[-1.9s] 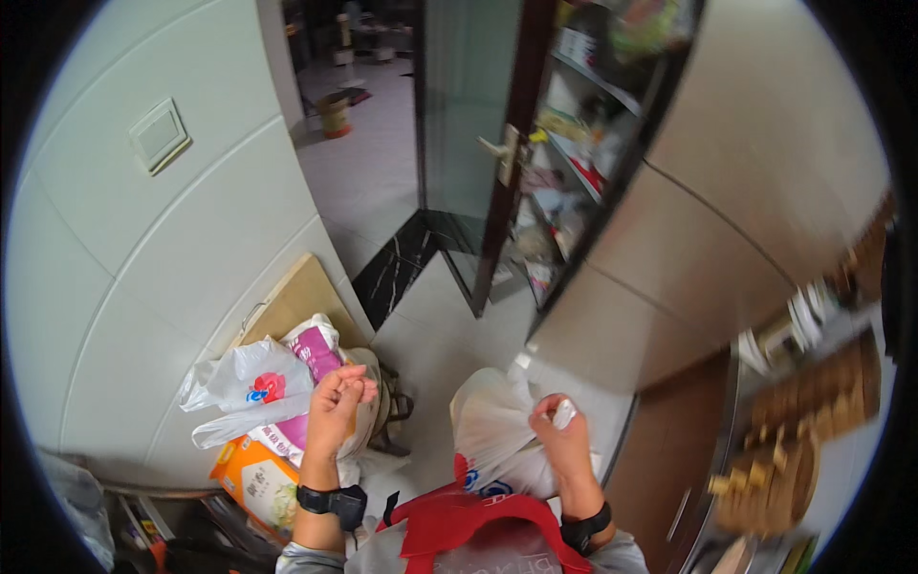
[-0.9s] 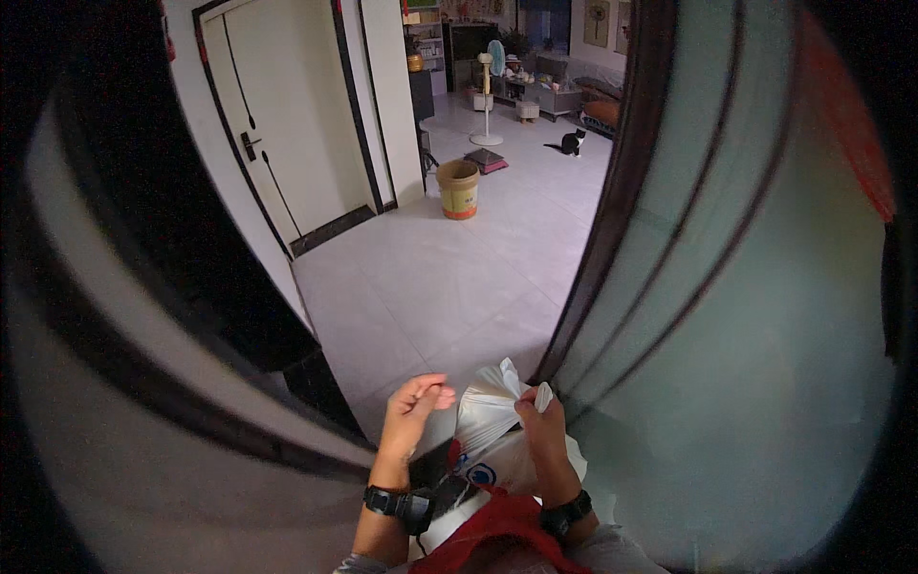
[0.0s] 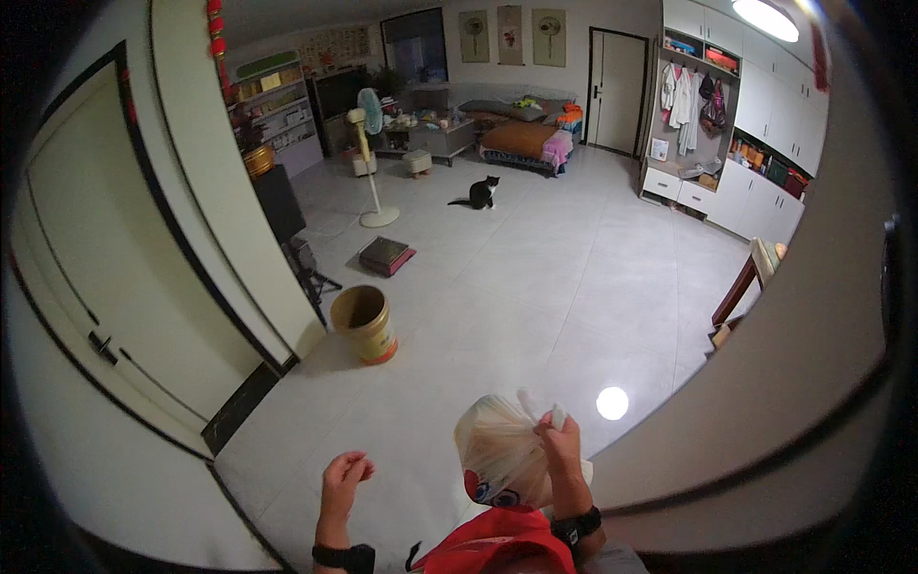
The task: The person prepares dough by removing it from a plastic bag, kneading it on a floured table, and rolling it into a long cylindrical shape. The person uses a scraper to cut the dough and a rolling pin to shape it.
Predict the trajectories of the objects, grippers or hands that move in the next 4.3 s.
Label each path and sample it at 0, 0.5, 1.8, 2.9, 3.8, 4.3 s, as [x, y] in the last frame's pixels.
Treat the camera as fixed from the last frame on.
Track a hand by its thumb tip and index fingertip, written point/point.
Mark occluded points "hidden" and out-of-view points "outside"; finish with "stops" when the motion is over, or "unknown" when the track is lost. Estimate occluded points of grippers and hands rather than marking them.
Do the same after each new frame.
white plastic shopping bag with red and blue logo: [505, 453] [551, 293] [591, 152] [588, 120] [555, 122] [553, 128]
left hand: [361, 461]/[364, 455] [422, 263]/[424, 263] [509, 133]/[509, 135] [551, 110]/[550, 112] stops
right hand: [537, 421]/[540, 419] [573, 266]/[576, 265] [603, 136]/[604, 135] [593, 110]/[594, 110] [557, 118]/[557, 120] [555, 125]/[554, 127]

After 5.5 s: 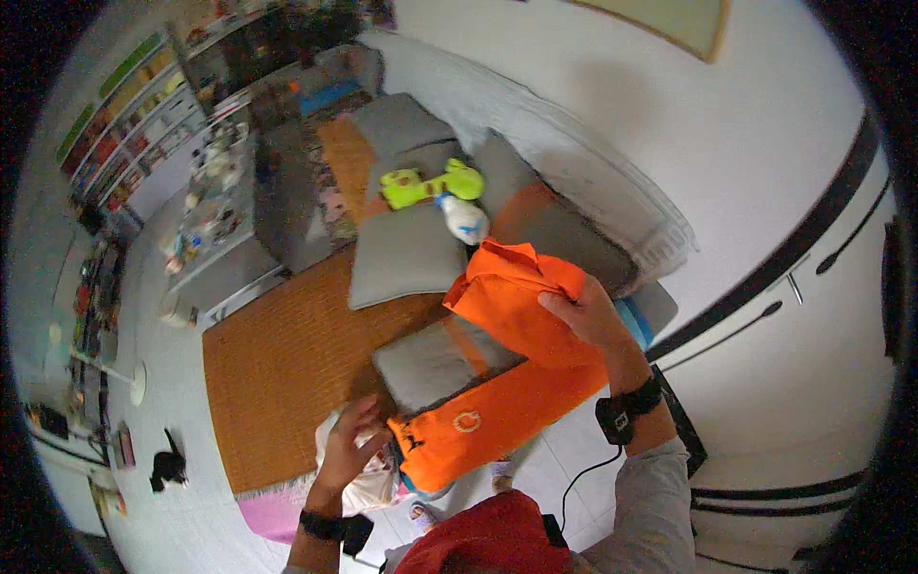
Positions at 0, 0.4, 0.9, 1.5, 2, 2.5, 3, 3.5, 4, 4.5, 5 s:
orange apron: [524, 298] [317, 383] [284, 493] [366, 459] [374, 460] hidden hidden hidden hidden hidden hidden
left hand: [387, 438]/[374, 401] [260, 489]/[258, 437] [170, 495]/[182, 502] [240, 506]/[261, 500] outside unknown
right hand: [542, 299]/[537, 278] [279, 380]/[271, 337] [299, 494]/[301, 474] [397, 475]/[391, 445] [372, 435]/[381, 423] [227, 549]/[228, 546] outside unknown

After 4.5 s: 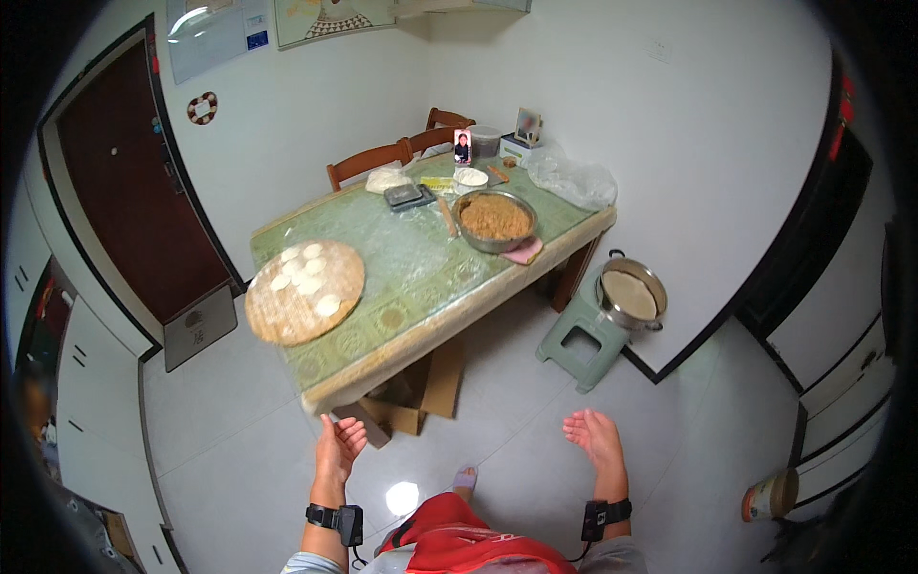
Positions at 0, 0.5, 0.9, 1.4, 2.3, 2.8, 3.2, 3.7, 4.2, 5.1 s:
metal bowl of filling: [495, 220] [495, 220] [494, 219] [531, 215] [543, 200] stops
pink cloth: [525, 253] [525, 253] [527, 256] [567, 253] hidden hidden hidden hidden hidden hidden
left hand: [320, 413]/[350, 421] [418, 279]/[437, 288] [427, 247]/[441, 264] [482, 221]/[497, 242] [385, 260]/[402, 273] [374, 264]/[391, 274] [372, 265]/[389, 273] [373, 252]/[389, 261] [376, 243]/[392, 252] [363, 253]/[380, 261]
right hand: [584, 409]/[571, 414] [548, 284]/[544, 286] [525, 257]/[519, 258] [571, 252]/[568, 252] [553, 227]/[552, 230] [490, 132]/[484, 131] [477, 172]/[471, 170] [480, 153]/[475, 153] [460, 199]/[457, 202] [484, 208]/[484, 214]

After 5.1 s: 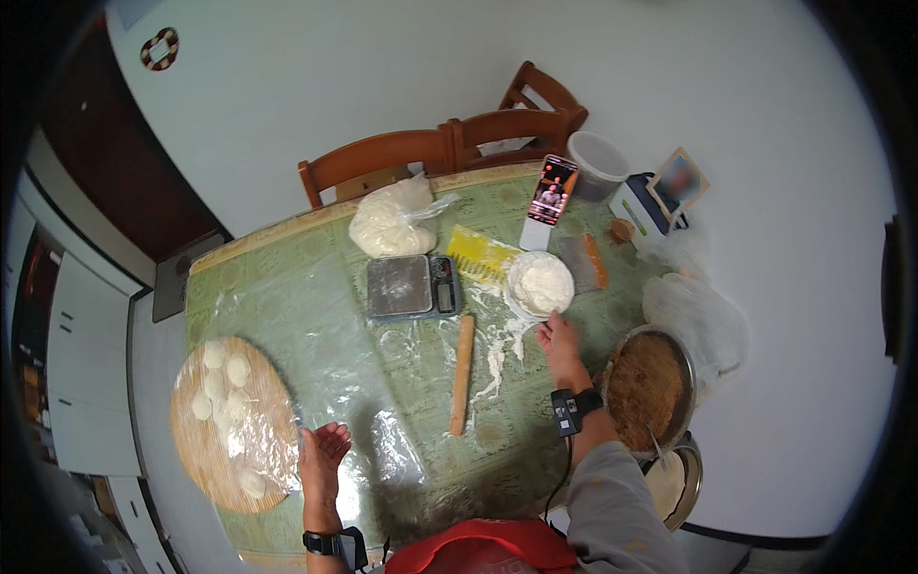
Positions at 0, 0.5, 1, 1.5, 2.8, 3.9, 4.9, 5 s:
clear plastic sheet: [323, 387] [323, 387] [323, 387] [330, 383] [238, 394] [265, 331] [259, 312] [259, 312]
round bamboo tray with buns: [234, 423] [234, 423] [234, 423] [247, 420] [241, 425] [236, 349] [236, 321] [236, 321]
left hand: [299, 428]/[332, 427] [315, 393]/[346, 391] [333, 444]/[334, 433] [240, 500]/[236, 508] [213, 502]/[224, 496] [208, 417]/[212, 408] [331, 389]/[333, 380] [369, 369]/[371, 362]
right hand: [552, 311]/[548, 319] [560, 312]/[555, 318] [423, 385]/[431, 377] [403, 384]/[416, 381] [297, 378]/[299, 378] [347, 343]/[354, 329] [452, 255]/[463, 254] [449, 255]/[463, 257]

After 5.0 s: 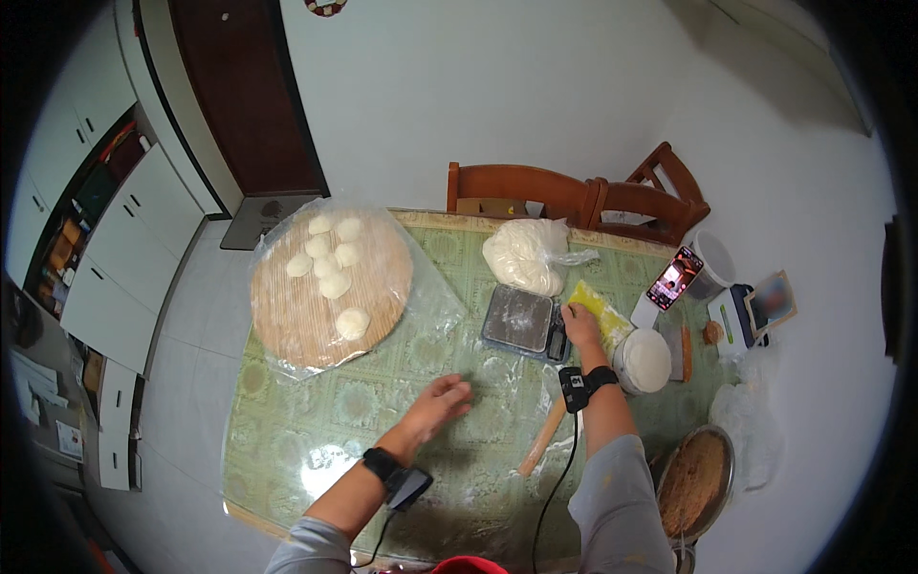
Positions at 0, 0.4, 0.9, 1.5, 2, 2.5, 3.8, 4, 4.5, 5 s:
digital kitchen scale: [525, 323] [508, 330] [463, 361] [284, 424] [270, 413] [267, 419] stops
wooden rolling pin: [544, 435] [544, 435] [544, 435] [544, 435] [552, 425] [626, 446] [642, 439] stops
yellow plastic dough scraper: [601, 313] [601, 313] [601, 313] [601, 313] [601, 313] [601, 313] [601, 313] [601, 313] [589, 315] [584, 300]
left hand: [464, 386]/[463, 379] [512, 361]/[505, 361] [426, 408]/[425, 386] [259, 458]/[259, 440] [240, 441]/[242, 432] [242, 439]/[239, 428] [323, 422]/[326, 409] [364, 419]/[369, 412] [395, 418]/[398, 411] [388, 426]/[390, 421]
right hand: [563, 305]/[573, 311] [550, 311]/[560, 324] [508, 389]/[522, 398] [405, 480]/[406, 476] [532, 440]/[559, 433] [602, 459]/[622, 450] [646, 357]/[647, 346] [595, 357]/[598, 339] [579, 347]/[595, 307] [580, 323]/[583, 301]

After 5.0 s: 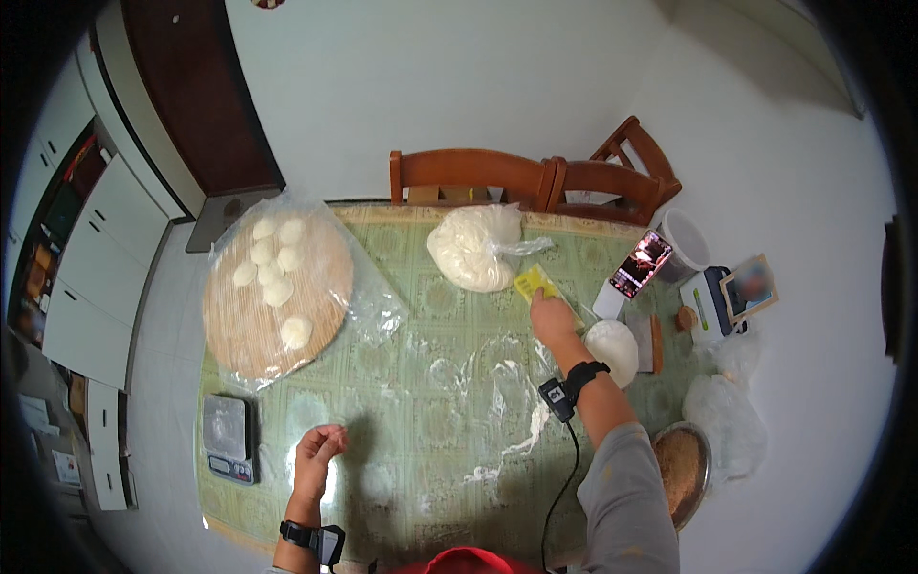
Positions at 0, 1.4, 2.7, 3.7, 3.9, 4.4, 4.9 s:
yellow plastic dough scraper: [542, 290] [433, 529] [457, 484] [490, 440] [526, 435] [560, 414] [560, 414]
left hand: [337, 436]/[340, 431] [270, 503]/[274, 495] [266, 489]/[269, 482] [375, 446]/[382, 437] [369, 439]/[375, 432] [366, 435]/[373, 431] [363, 417]/[370, 411]
right hand: [539, 313]/[542, 290] [457, 529]/[446, 511] [469, 488]/[462, 471] [502, 450]/[492, 427] [533, 450]/[531, 425] [513, 416]/[508, 409] [544, 350]/[547, 348]

